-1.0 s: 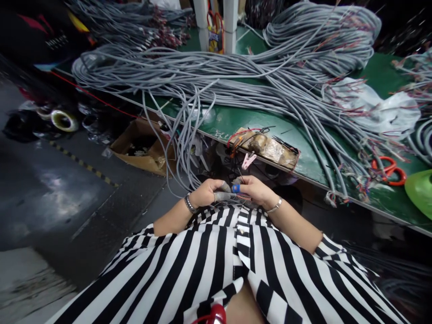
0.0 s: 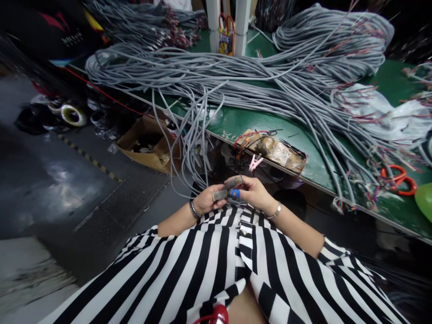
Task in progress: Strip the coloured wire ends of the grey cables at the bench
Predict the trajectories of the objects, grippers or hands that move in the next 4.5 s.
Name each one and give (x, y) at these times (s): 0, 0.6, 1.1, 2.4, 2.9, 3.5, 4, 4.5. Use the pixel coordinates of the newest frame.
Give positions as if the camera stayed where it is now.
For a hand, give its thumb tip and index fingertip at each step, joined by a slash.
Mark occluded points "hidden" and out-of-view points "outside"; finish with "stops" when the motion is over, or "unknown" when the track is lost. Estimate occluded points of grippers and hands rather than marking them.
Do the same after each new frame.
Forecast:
grey cable with coloured wire ends: (225, 195) (219, 183) (226, 192) (243, 174) (237, 188) (238, 176) hidden hidden
left hand: (229, 193)/(229, 196) (216, 182)/(218, 191) (222, 190)/(225, 196) (248, 173)/(245, 174) (239, 187)/(238, 188) (240, 177)/(238, 176) (240, 168)/(240, 167) (317, 148)/(329, 145)
right hand: (232, 195)/(227, 185) (247, 191)/(248, 192) (233, 193)/(230, 186) (262, 154)/(253, 162) (264, 160)/(255, 171) (261, 157)/(252, 168) (285, 173)/(281, 179) (287, 170)/(292, 177)

